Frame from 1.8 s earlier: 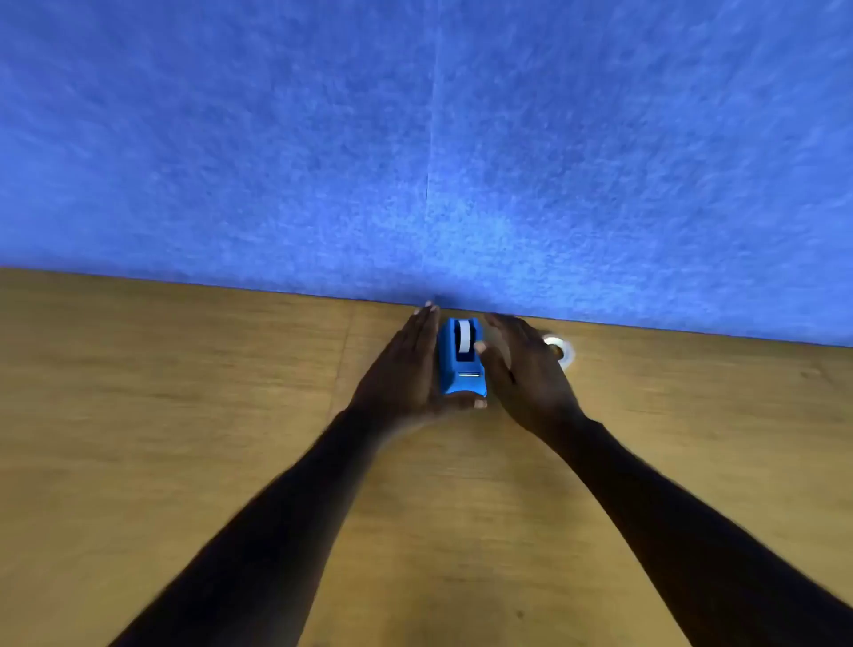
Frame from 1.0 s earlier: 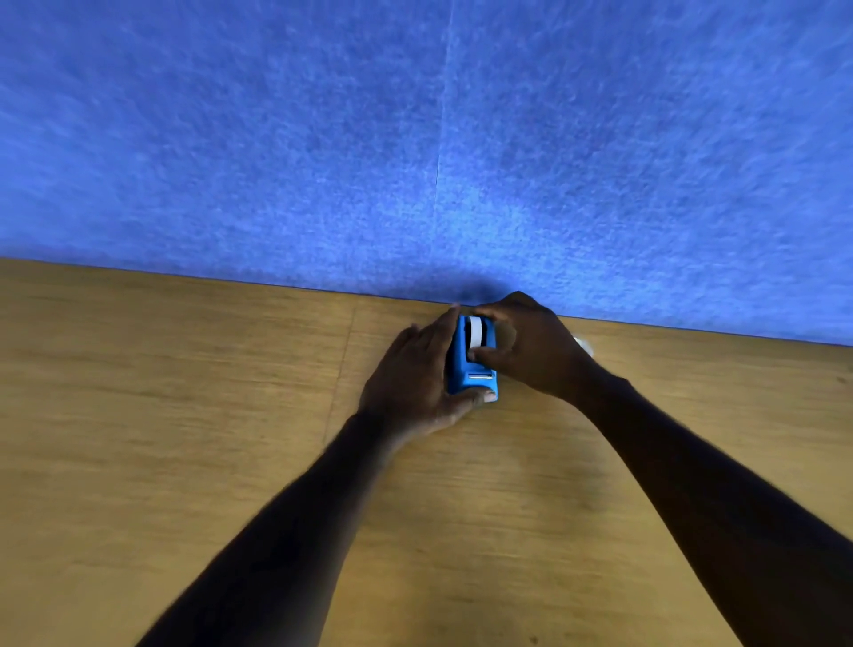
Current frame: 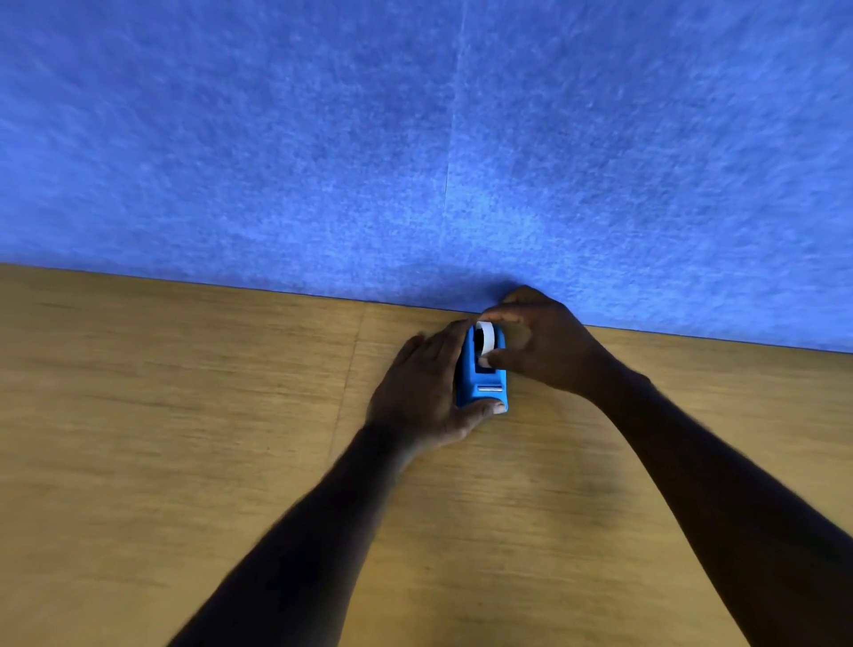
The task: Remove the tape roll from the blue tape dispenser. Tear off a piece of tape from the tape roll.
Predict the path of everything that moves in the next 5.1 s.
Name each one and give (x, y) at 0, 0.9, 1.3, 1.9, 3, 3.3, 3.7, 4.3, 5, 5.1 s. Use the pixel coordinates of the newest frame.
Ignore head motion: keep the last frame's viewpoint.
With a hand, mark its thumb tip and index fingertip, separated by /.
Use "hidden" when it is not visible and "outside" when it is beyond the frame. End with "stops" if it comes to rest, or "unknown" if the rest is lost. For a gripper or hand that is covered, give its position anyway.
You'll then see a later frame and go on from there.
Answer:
thin white tape roll: (486, 337) (485, 331) (520, 332) (629, 389) (668, 377) (660, 380) (657, 381) (664, 384) (678, 386) (674, 387)
black tape spindle: (480, 340) (478, 332) (513, 331) (613, 387) hidden hidden hidden hidden (639, 385) (635, 385)
left hand: (504, 400)/(469, 313) (506, 399)/(474, 315) (508, 413)/(455, 307) (596, 404)/(606, 379) (644, 375)/(652, 363) (620, 378)/(630, 359) (619, 377)/(624, 359) (618, 381)/(624, 357) (625, 384)/(635, 362) (623, 386)/(631, 364)
right hand: (483, 359)/(474, 320) (481, 352)/(476, 318) (517, 352)/(512, 312) (614, 411)/(606, 359) (636, 392)/(643, 365) (633, 394)/(639, 370) (632, 396)/(634, 368) (636, 400)/(629, 376) (650, 394)/(644, 373) (650, 395)/(645, 374)

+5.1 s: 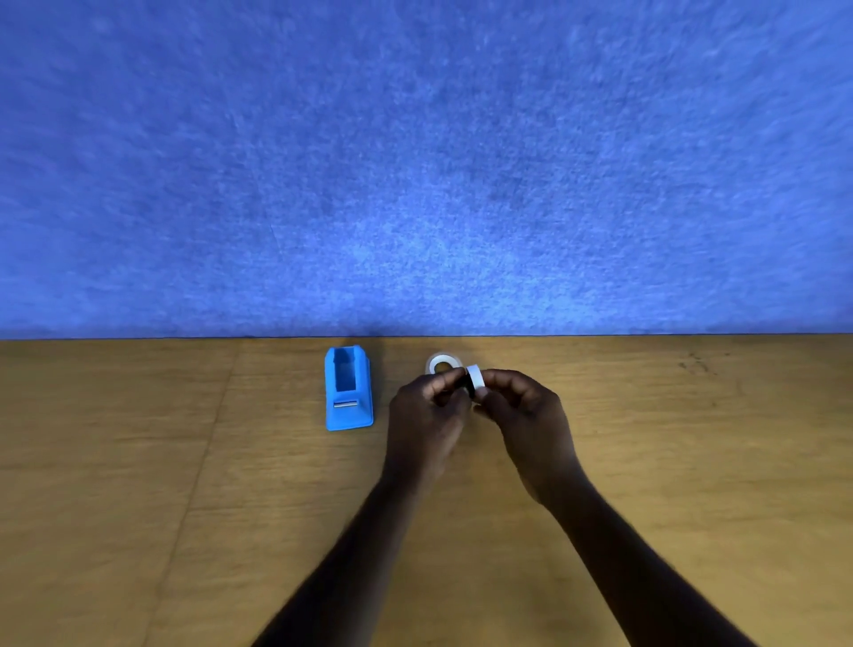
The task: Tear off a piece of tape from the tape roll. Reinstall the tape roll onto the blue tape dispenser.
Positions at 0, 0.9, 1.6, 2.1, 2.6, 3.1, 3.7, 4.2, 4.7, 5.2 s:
thin white tape roll: (476, 380) (518, 353) stops
thicker white tape roll: (444, 367) (444, 367) (444, 367) (444, 370) (464, 360) (465, 367) (460, 374) (452, 374) (446, 374) (414, 363)
black tape spindle: (469, 383) (464, 386) (446, 396) (441, 400) (442, 374) (454, 376) (452, 374) (446, 375) (439, 373) (408, 363)
left hand: (461, 386)/(468, 366) (458, 392)/(452, 367) (439, 403)/(433, 400) (435, 408)/(428, 403) (434, 378)/(425, 377) (460, 375)/(428, 384) (458, 377)/(425, 385) (452, 376)/(419, 385) (444, 378)/(410, 390) (385, 359)/(373, 360)
right hand: (480, 391)/(472, 372) (516, 366)/(518, 342) (455, 391)/(451, 339) (444, 390)/(434, 344) (463, 374)/(462, 338) (466, 377)/(465, 343) (468, 367)/(461, 353) (456, 369)/(451, 356) (449, 369)/(450, 347) (415, 361)/(416, 337)

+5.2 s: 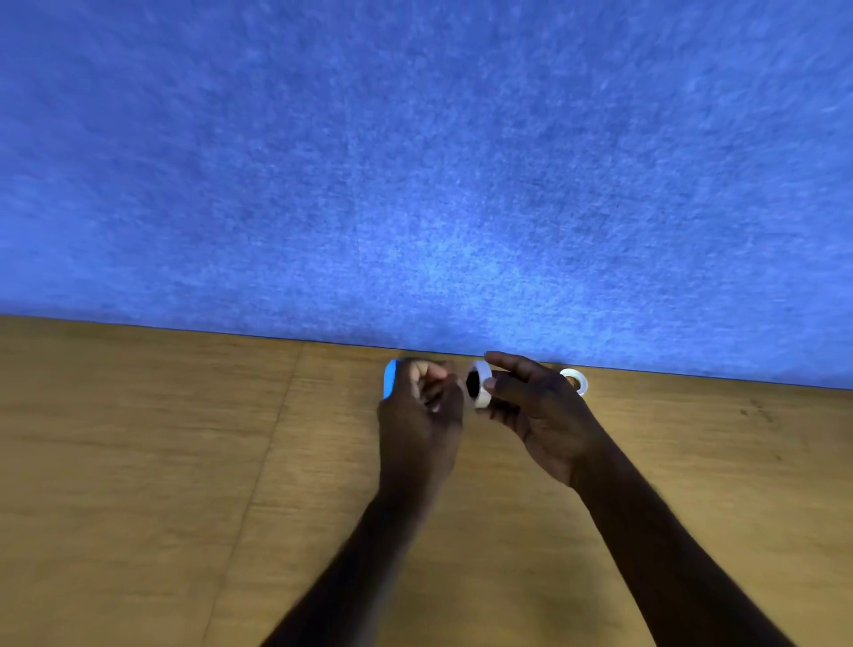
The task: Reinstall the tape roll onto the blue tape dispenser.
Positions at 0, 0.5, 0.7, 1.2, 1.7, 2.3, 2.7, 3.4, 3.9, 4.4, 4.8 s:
thicker white tape roll: (480, 384) (421, 357) (412, 359) (410, 366) (404, 369) (404, 370) (404, 370) (404, 371) stops
black tape spindle: (473, 384) (415, 360) (406, 360) (403, 368) (398, 370) hidden hidden hidden hidden hidden hidden
left hand: (454, 379)/(445, 378) (423, 420)/(366, 343) (434, 440)/(393, 338) (424, 430)/(408, 348) (418, 430)/(403, 355) (417, 426)/(402, 348) (417, 427)/(401, 351) (418, 427)/(402, 350) (419, 427)/(405, 353) (399, 378)/(405, 352) (401, 390)/(401, 350)
right hand: (482, 383)/(480, 358) (420, 374)/(422, 328) (412, 375)/(414, 325) (408, 384)/(408, 341) (403, 390)/(405, 333) (401, 384)/(405, 330) (404, 385)/(403, 327) (402, 387)/(390, 329) (405, 394)/(397, 320) (403, 377)/(400, 353) (406, 360)/(405, 357)

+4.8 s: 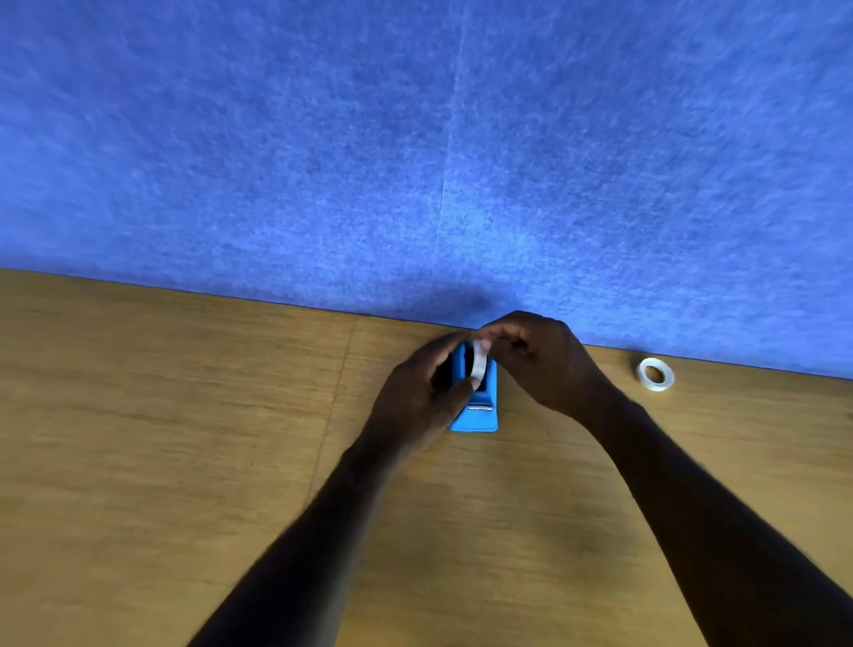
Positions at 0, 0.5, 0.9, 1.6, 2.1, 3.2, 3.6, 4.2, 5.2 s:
left hand: (475, 377)/(476, 332) (479, 373)/(476, 333) (479, 374)/(477, 335) (483, 374)/(479, 333) (483, 363)/(477, 334) (474, 354)/(481, 342) (482, 366)/(475, 328) (484, 364)/(479, 333) (481, 372)/(478, 332)

